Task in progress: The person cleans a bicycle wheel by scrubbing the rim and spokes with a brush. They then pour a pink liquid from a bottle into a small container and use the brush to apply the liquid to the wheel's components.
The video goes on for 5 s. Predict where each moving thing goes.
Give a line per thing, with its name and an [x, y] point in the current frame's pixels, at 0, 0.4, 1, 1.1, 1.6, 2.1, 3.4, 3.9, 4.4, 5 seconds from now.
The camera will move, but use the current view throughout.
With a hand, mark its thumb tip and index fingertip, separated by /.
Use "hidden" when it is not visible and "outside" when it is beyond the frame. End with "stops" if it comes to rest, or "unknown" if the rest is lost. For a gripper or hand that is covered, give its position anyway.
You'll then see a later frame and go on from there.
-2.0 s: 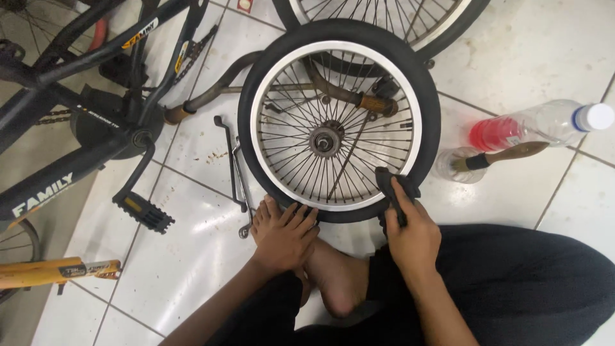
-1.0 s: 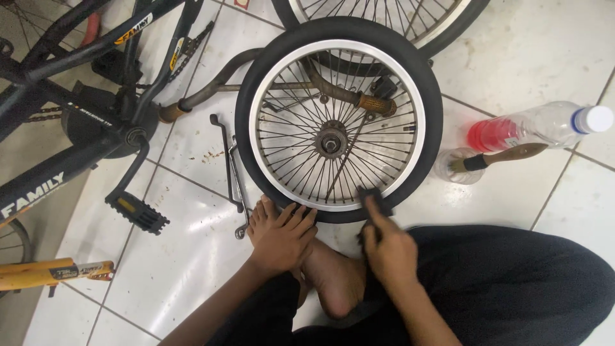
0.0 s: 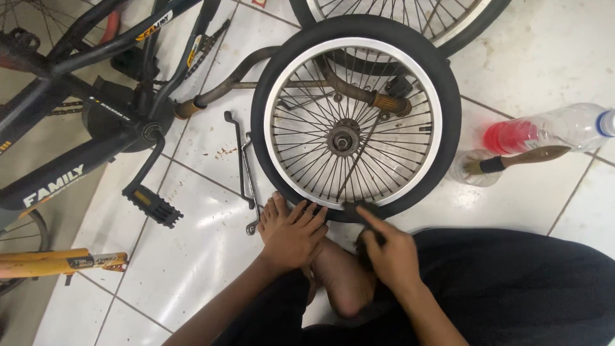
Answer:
black cloth rag: [366, 223] [377, 211] [357, 217] [374, 199] [368, 185] [355, 200] [375, 189] [375, 193] [433, 211] [433, 210]
left hand: [324, 241]/[325, 228] [327, 237]/[324, 226] [327, 236]/[321, 227] [328, 236]/[323, 225] [328, 234]/[321, 226] [327, 234]/[324, 224] [328, 238]/[325, 226] [327, 239]/[324, 226] [324, 237]/[331, 223] [423, 219]/[437, 217]
right hand: [367, 233]/[359, 207] [375, 224]/[374, 195] [358, 226]/[350, 202] [374, 209]/[377, 180] [365, 197]/[366, 167] [360, 210]/[353, 185] [368, 207]/[368, 179] [376, 206]/[370, 182] [437, 222]/[444, 206] [576, 187]/[579, 168]

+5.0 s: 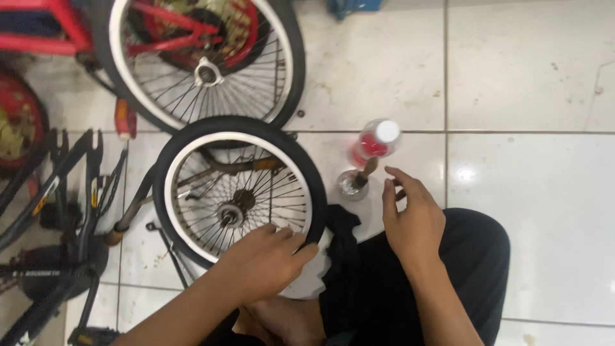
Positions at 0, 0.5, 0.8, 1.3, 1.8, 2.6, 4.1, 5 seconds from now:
clear plastic bottle of pink liquid: [376, 142] [381, 140] [382, 133] [381, 123] [371, 125] [371, 111] stops
wooden-handled paintbrush: [365, 173] [365, 173] [365, 173] [365, 173] [365, 173] [382, 158] [393, 152] [406, 168]
small clear plastic cup: [352, 185] [352, 185] [352, 185] [352, 185] [352, 185] [352, 185] [367, 179] [366, 178]
left hand: [296, 259]/[304, 254] [389, 133]/[405, 111] [386, 115]/[408, 101] [381, 105]/[407, 90] [358, 114]/[385, 98] [387, 111]/[392, 73] [347, 187]/[348, 194] [334, 222]/[341, 219]
right hand: [390, 185]/[387, 169] [394, 144]/[409, 113] [408, 136]/[415, 101] [394, 144]/[412, 100] [394, 162]/[406, 140] [382, 151]/[403, 133] [389, 149]/[398, 153] [414, 168]/[423, 173]

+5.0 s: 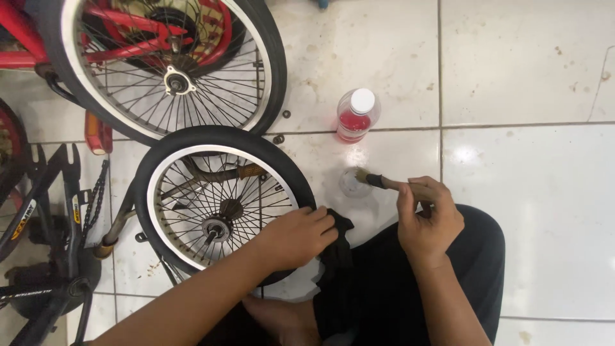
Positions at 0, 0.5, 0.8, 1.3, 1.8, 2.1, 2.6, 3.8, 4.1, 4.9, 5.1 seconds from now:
clear plastic bottle of pink liquid: [357, 115] [357, 115] [357, 115] [357, 115] [357, 115] [357, 115] [357, 115] [357, 124] [366, 124] [368, 219] [356, 236]
white bottle cap: [362, 100] [362, 100] [362, 100] [362, 100] [362, 100] [362, 100] [362, 100] [362, 111] [366, 117] [370, 261] [359, 294]
wooden-handled paintbrush: [394, 185] [379, 215] [368, 235] [325, 248] [323, 216] [329, 211] [331, 201] [330, 193] stops
left hand: [324, 235]/[331, 231] [294, 276]/[299, 273] [295, 290]/[301, 283] [273, 331]/[279, 320] [270, 331]/[278, 317] [289, 307]/[293, 293] [323, 242]/[328, 227] [344, 114]/[367, 92] [345, 122]/[370, 93] [403, 303]/[371, 251] [352, 343]/[380, 294]
right hand: [404, 181]/[413, 187] [395, 218]/[393, 214] [378, 240]/[379, 233] [338, 261]/[323, 258] [331, 234]/[319, 225] [330, 230]/[324, 217] [332, 233]/[328, 220] [333, 133]/[361, 94] [344, 137]/[374, 97] [350, 244]/[394, 221] [332, 263]/[378, 232]

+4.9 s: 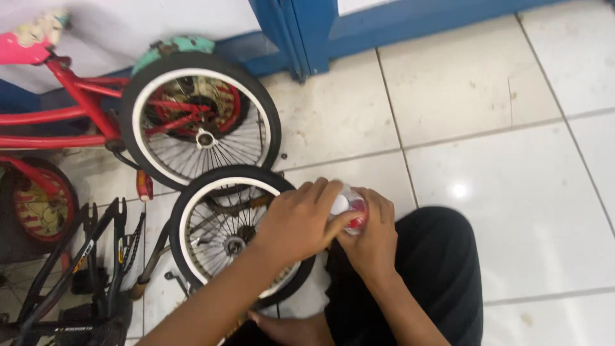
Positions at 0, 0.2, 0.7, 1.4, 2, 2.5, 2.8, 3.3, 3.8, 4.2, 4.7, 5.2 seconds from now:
clear plastic bottle of pink liquid: [351, 211] [345, 229] [343, 242] [348, 236] [384, 205] [398, 195] [400, 193] [404, 191] stops
white bottle cap: [338, 205] [335, 227] [333, 243] [332, 231] [322, 216] [330, 200] stops
left hand: [358, 218]/[336, 195] [332, 251]/[346, 220] [324, 252]/[332, 235] [340, 236]/[321, 221] [330, 215]/[315, 213] [333, 205]/[329, 191] [334, 203]/[331, 190] stops
right hand: [335, 222]/[360, 195] [326, 241]/[353, 208] [326, 254]/[350, 229] [336, 247]/[352, 218] [366, 219]/[363, 188] [382, 203]/[365, 179] [381, 203]/[365, 178] [383, 195]/[367, 177] [381, 188]/[365, 175] stops

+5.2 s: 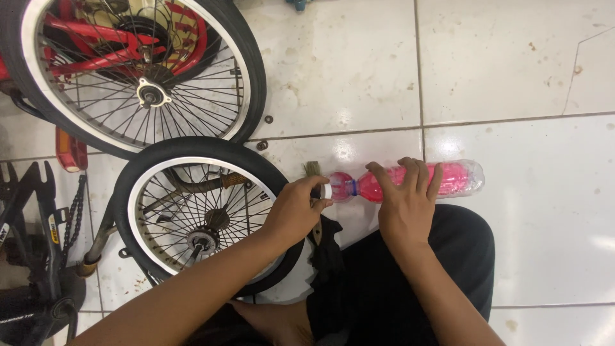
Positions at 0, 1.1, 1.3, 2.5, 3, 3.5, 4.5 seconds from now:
clear plastic bottle of pink liquid: [420, 182] [410, 190] [408, 199] [376, 231] [376, 228] [377, 234] [369, 123]
white bottle cap: [327, 191] [350, 196] [351, 207] hidden [349, 269] [361, 204] [378, 109]
left hand: [328, 200]/[326, 180] [351, 202]/[353, 176] [352, 213]/[354, 185] [335, 271]/[351, 257] [348, 264]/[348, 232] [341, 269]/[358, 262] [333, 148]/[332, 137]
right hand: [392, 183]/[373, 164] [387, 202]/[382, 166] [385, 209]/[383, 172] [356, 249]/[360, 208] [356, 251]/[359, 207] [362, 263]/[356, 210] [347, 132]/[378, 86]

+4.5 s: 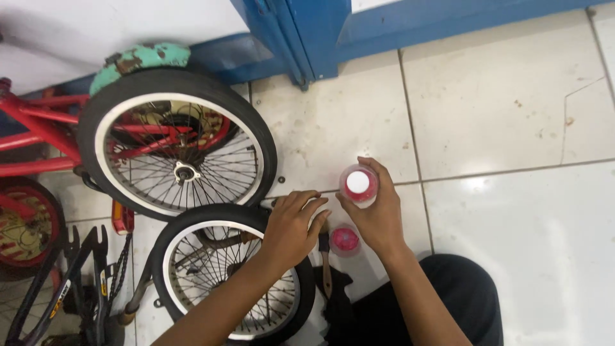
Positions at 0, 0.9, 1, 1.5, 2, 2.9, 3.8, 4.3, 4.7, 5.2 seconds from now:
white bottle cap: [357, 182] [370, 189] stops
wooden-handled paintbrush: [325, 256] [325, 256] [325, 256] [325, 256] [323, 275] [325, 327] [361, 269] [351, 250] [353, 255] [370, 279]
left hand: [328, 211]/[328, 200] [318, 278]/[317, 269] [317, 302]/[315, 294] outside outside outside/[335, 311] outside/[356, 320] [336, 328]/[345, 312] [335, 332]/[343, 317] [328, 336]/[335, 321]
right hand: [338, 197]/[362, 158] [343, 273]/[364, 246] [334, 292]/[342, 275] [321, 291]/[332, 272] [327, 291]/[330, 272] outside/[337, 331] [370, 275]/[367, 275] [357, 254]/[351, 249] [360, 260]/[354, 254] [391, 289]/[386, 286]

